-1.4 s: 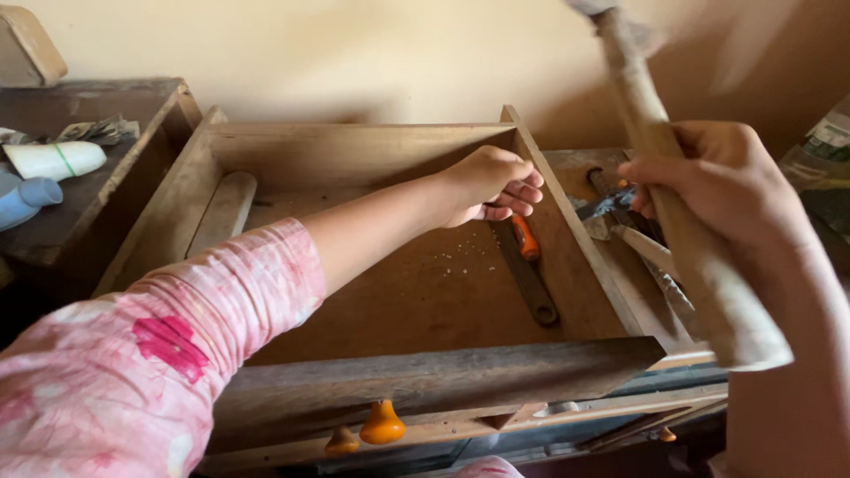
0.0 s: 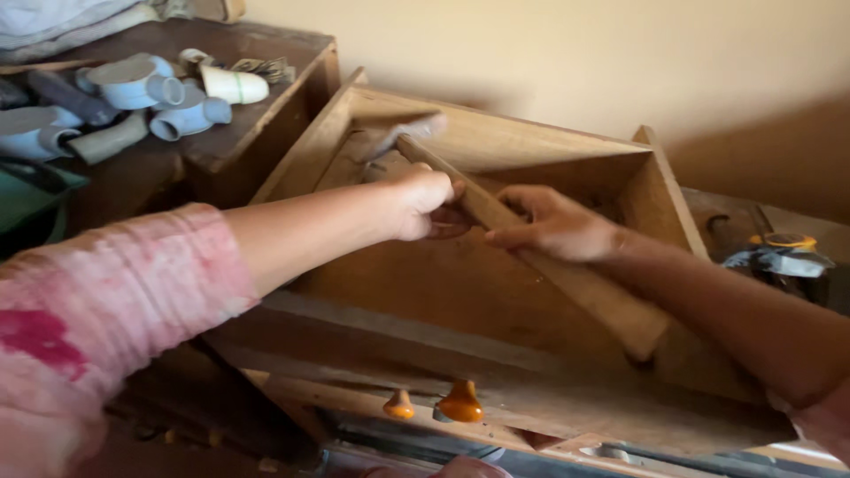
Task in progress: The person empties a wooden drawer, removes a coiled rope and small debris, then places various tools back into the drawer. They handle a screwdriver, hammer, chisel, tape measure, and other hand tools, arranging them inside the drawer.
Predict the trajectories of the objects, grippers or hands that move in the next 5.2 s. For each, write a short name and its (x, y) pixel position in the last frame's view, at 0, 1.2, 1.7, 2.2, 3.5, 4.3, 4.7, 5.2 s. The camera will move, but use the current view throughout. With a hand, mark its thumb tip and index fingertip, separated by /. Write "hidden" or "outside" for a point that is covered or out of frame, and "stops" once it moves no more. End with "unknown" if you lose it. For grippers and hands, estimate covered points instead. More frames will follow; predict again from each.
wooden-handled hammer: (511, 228) (496, 255) (493, 259) (493, 262) (498, 276) stops
small wooden-handled trowel: (765, 304) (765, 304) (765, 304) (765, 304) (765, 304) (805, 293) (636, 222) (554, 218)
left hand: (465, 191)/(470, 187) (355, 186)/(361, 167) (363, 169)/(364, 158) (399, 182)/(428, 172) (642, 261)/(634, 252) (597, 236)/(597, 238) (519, 223)/(534, 233) (540, 212)/(534, 238)
right hand: (487, 238)/(485, 217) (496, 285)/(521, 265) (489, 271)/(512, 249) (498, 291)/(474, 221) (740, 343)/(782, 331) (845, 311)/(812, 317) (690, 239)/(679, 257) (552, 212)/(575, 215)

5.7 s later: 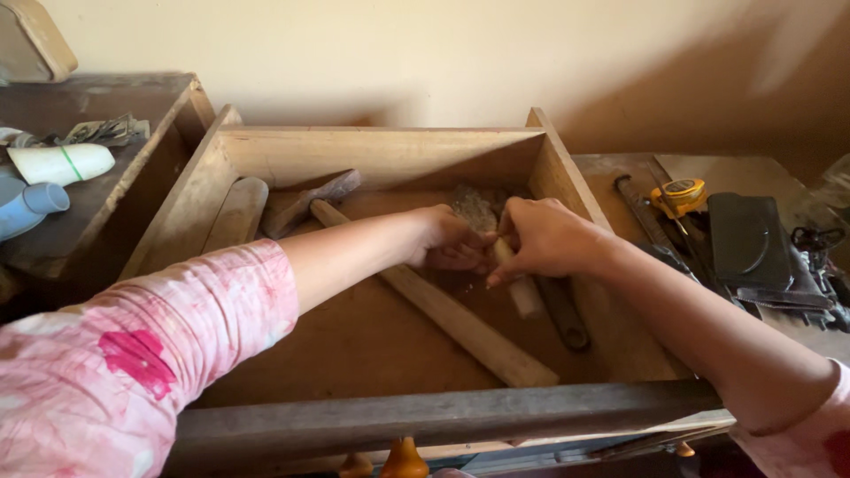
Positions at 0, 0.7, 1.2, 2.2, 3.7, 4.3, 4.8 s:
long dark metal chisel: (655, 235) (655, 235) (655, 235) (681, 263) (490, 224) (458, 270) (465, 285)
left hand: (492, 235)/(487, 251) (465, 222)/(465, 219) (469, 231)/(463, 233) (456, 225)/(456, 229) (409, 124)/(410, 144) (393, 176)/(377, 179) (399, 210)/(378, 212)
right hand: (493, 284)/(514, 233) (624, 250)/(629, 242) (645, 238)/(644, 252) (673, 262)/(673, 255) (480, 217)/(471, 219) (471, 286)/(463, 260) (489, 306)/(482, 281)

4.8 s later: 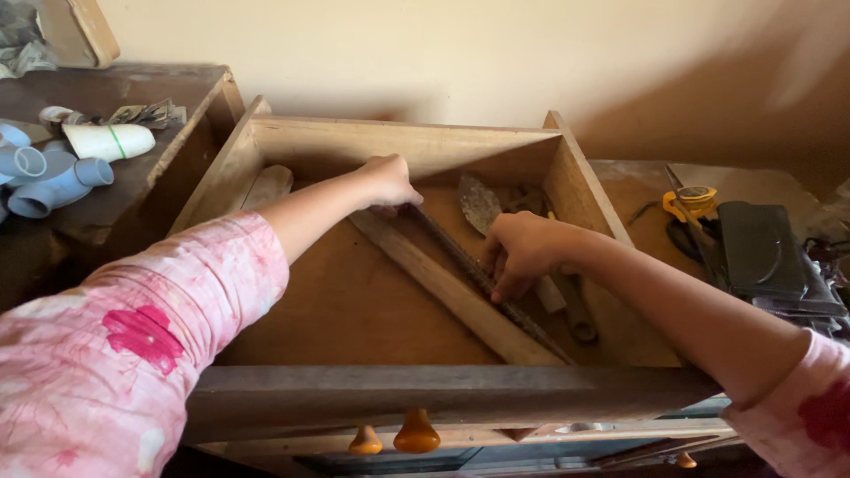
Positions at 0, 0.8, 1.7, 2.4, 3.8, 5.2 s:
crumpled black plastic bundle: (668, 294) (668, 294) (664, 287) (603, 117) (457, 181) (487, 170)
left hand: (416, 203)/(395, 204) (514, 193)/(504, 166) (554, 192)/(546, 198) (519, 99)/(515, 119) (442, 172)/(440, 160) (619, 214)/(607, 217)
right hand: (501, 296)/(494, 274) (616, 181)/(621, 188) (657, 263)/(647, 263) (662, 76)/(631, 63) (465, 161)/(464, 162) (708, 243)/(735, 226)

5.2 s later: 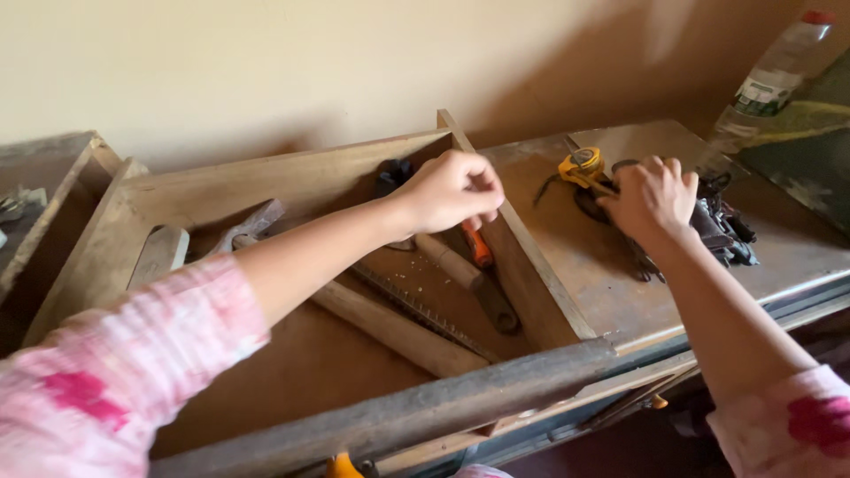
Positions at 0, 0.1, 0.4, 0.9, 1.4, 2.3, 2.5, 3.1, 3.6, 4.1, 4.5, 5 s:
yellow tape measure: (582, 166) (582, 166) (582, 166) (570, 172) (486, 136) (357, 230) (361, 231) (320, 168) (364, 231) (399, 257) (410, 266) (433, 269)
left hand: (498, 198)/(490, 202) (510, 187)/(503, 192) (504, 163)/(500, 172) (464, 159)/(464, 169) (413, 121)/(427, 157) (338, 200)/(345, 204) (326, 211)/(335, 204) (280, 174)/(262, 116) (296, 193)/(320, 220) (368, 264)/(366, 258) (362, 276)/(368, 256) (405, 293)/(399, 261)
right hand: (604, 197)/(623, 175) (613, 187)/(620, 179) (581, 216)/(579, 161) (606, 163)/(604, 155) (563, 72)/(560, 62) (394, 239)/(373, 236) (397, 231)/(376, 226) (343, 129)/(347, 207) (361, 272)/(340, 211) (400, 282)/(399, 235) (414, 274)/(417, 239) (473, 224)/(466, 212)

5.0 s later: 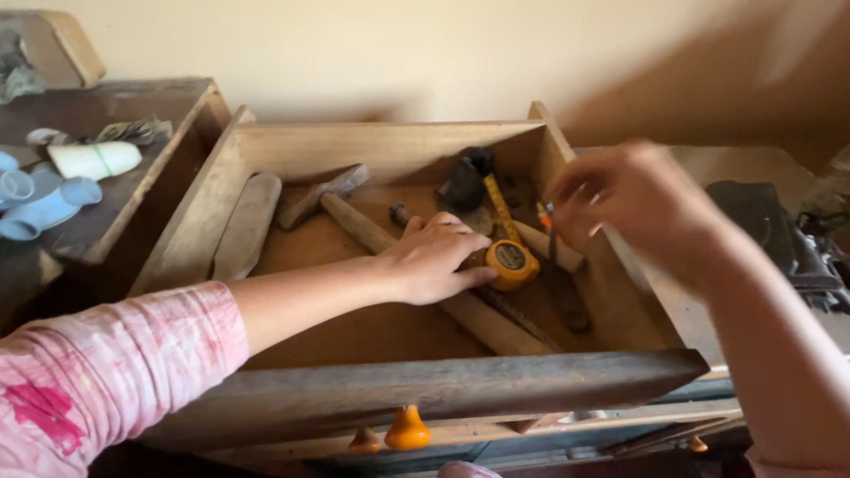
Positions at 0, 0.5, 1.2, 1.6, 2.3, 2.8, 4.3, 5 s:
slim dark metal hand tool: hidden (695, 221) (737, 286) (721, 274) (475, 215) (414, 203) (447, 250) (447, 250)
thin green-handled tool: hidden hidden hidden hidden hidden hidden (617, 241) (645, 252)
left hand: (491, 279)/(486, 248) (488, 273)/(487, 244) (594, 177)/(592, 173) (622, 188)/(622, 186) (419, 170)/(425, 172) (365, 175)/(370, 176) (480, 241)/(480, 241) (468, 229)/(474, 236)
right hand: (577, 222)/(569, 210) (647, 278)/(678, 263) (690, 255)/(690, 255) (700, 253)/(702, 249) (481, 213)/(454, 207) (442, 231)/(417, 203) (608, 239)/(628, 227) (631, 219)/(628, 219)

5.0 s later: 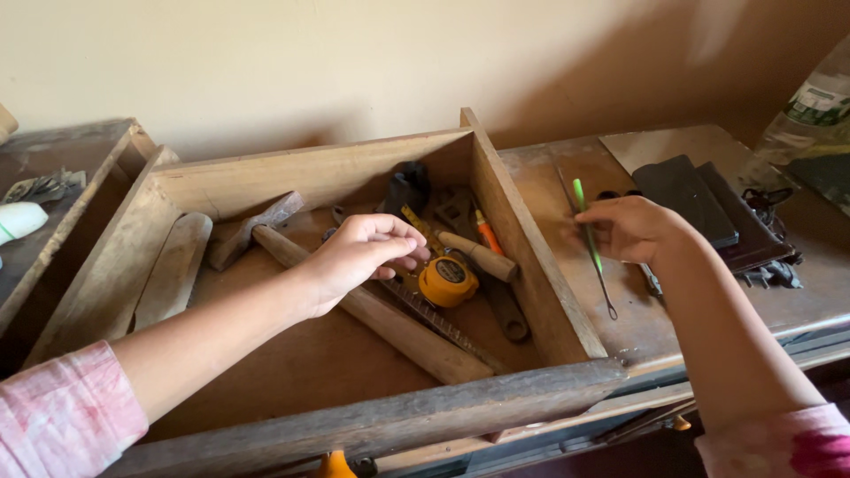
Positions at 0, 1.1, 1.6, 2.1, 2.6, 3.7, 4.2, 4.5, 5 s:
thin green-handled tool: (592, 246) (408, 244) (386, 250) (407, 227) (319, 194) (357, 199) (357, 199) (357, 199) hidden
black-handled scissors: (634, 243) (634, 243) (634, 243) (634, 243) (634, 243) (634, 243) (648, 244) (650, 212) (459, 178)
left hand: (412, 241)/(421, 247) (358, 214)/(359, 211) (369, 268)/(366, 253) (379, 211)/(381, 216) (318, 196)/(320, 192) (582, 224)/(578, 224) (566, 200)/(572, 193) (514, 176)/(519, 178) (428, 113)/(483, 188)
right hand: (583, 213)/(580, 213) (408, 249)/(402, 243) (409, 257)/(410, 247) (408, 221)/(394, 215) (453, 159)/(448, 151) (631, 243)/(653, 219) (634, 247)/(662, 234) (646, 212)/(637, 217) (503, 163)/(477, 144)

